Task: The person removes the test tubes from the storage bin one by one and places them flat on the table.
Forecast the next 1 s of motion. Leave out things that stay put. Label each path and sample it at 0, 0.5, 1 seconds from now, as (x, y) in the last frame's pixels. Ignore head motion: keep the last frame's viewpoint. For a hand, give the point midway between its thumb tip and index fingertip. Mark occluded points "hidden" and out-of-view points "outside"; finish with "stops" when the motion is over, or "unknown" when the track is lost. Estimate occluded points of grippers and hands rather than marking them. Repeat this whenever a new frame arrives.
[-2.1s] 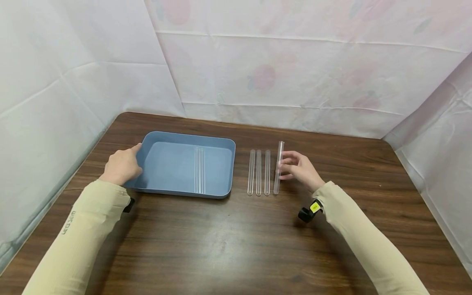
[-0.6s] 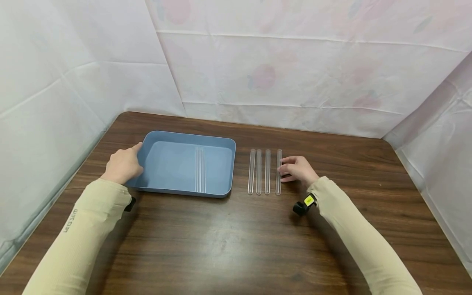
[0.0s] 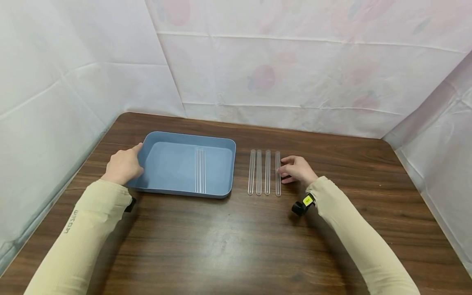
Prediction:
right hand: (273, 166) (273, 166) (268, 154)

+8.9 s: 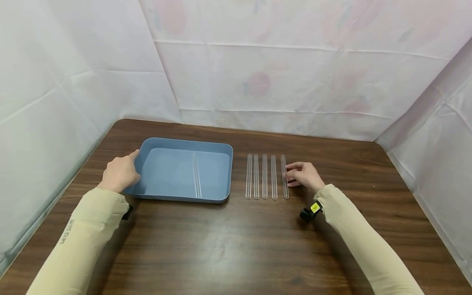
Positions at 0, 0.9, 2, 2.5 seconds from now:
right hand: (279, 171) (279, 171) (261, 157) (241, 154)

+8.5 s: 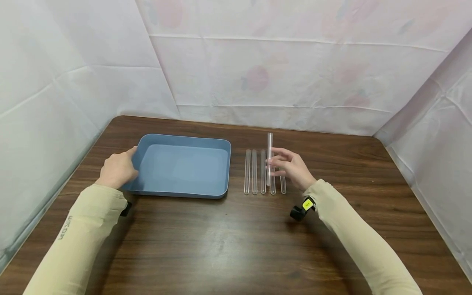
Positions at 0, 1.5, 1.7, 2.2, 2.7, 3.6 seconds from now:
clear glass test tube: (269, 160) (296, 170) (294, 171) stops
left hand: (127, 159) (127, 159) (127, 159) (126, 159) (126, 159) (141, 154)
right hand: (264, 154) (291, 168) stops

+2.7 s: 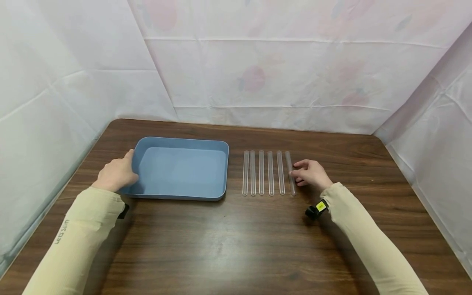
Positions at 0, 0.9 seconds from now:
left hand: (124, 162) (138, 157)

